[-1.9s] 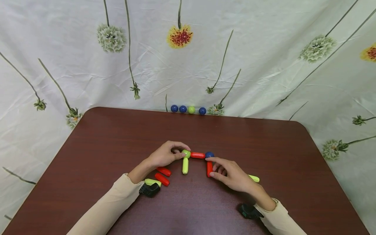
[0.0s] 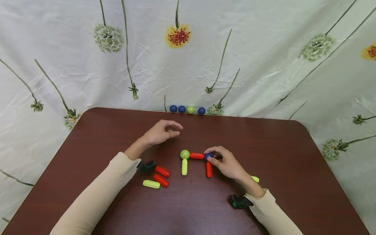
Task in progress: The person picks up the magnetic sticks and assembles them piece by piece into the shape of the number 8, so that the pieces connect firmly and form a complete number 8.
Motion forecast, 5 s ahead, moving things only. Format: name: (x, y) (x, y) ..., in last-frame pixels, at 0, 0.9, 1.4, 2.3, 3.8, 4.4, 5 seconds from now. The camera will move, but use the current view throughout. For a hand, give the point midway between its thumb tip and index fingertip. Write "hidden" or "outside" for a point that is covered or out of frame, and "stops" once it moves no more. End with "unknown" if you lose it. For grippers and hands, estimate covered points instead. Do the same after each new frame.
blue magnetic ball: (173, 108) (174, 108) (173, 108) (178, 124) (204, 182) (206, 183) (208, 182)
left hand: (173, 131) (168, 107) (167, 107) (173, 124) (199, 181) (201, 183) (201, 184)

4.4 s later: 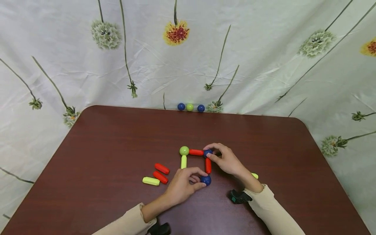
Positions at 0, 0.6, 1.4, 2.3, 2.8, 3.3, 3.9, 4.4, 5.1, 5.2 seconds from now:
blue magnetic ball: (181, 106) (181, 106) (181, 106) (181, 106) (181, 107) (181, 107) (180, 106) (176, 104) (181, 125) (180, 130)
left hand: (200, 180) (200, 181) (198, 175) (180, 119) (176, 106) (174, 105) (175, 106) (172, 104) (176, 128) (176, 132)

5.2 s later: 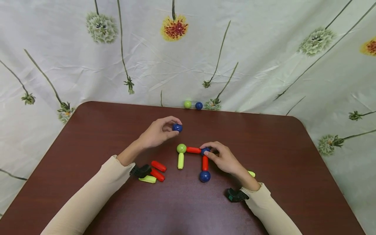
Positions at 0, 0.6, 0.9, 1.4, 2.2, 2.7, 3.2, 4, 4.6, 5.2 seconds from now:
blue magnetic ball: (177, 128) (178, 153) (176, 162) (176, 169) (178, 171) stops
left hand: (173, 129) (174, 153) (171, 163) (172, 171) (174, 172) (175, 170) (175, 172) (175, 172) (175, 171) (175, 167)

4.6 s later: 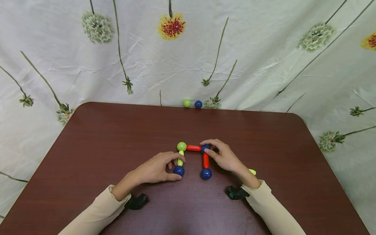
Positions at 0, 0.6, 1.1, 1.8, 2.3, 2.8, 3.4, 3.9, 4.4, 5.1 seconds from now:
yellow-green magnetic stick: (253, 172) (253, 172) (253, 172) (253, 172) (245, 172) (235, 164) (214, 161) (196, 167) stops
right hand: (195, 148) (199, 145) (203, 150) (231, 168) (233, 171) (223, 163) (202, 161) (184, 167) (181, 170) (182, 170)

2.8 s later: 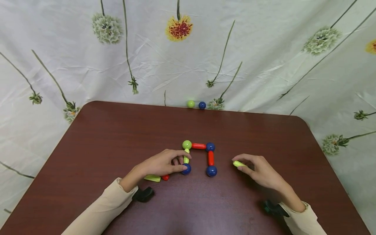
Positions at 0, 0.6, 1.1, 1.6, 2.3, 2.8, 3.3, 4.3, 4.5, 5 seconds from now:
yellow-green magnetic stick: (240, 164) (219, 161) (201, 166) (198, 169) (199, 169) (199, 169) (198, 168) (199, 166) stops
left hand: (181, 164) (181, 165) (182, 164) (182, 164) (182, 164) (181, 164) (181, 163) (182, 160) (181, 160) (174, 157)
right hand: (227, 164) (206, 161) (188, 167) (185, 170) (186, 170) (186, 170) (192, 158) (201, 153) stops

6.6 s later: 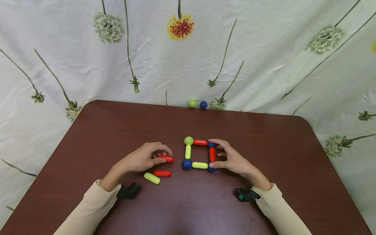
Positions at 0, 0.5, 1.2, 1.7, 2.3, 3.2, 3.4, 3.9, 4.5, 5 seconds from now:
red magnetic stick: (166, 159) (170, 159) (187, 173) (200, 178) (208, 182) (212, 178) stops
left hand: (161, 159) (166, 160) (182, 174) (194, 177) (202, 181) (208, 179) (209, 178) (208, 178) (207, 179) (204, 179)

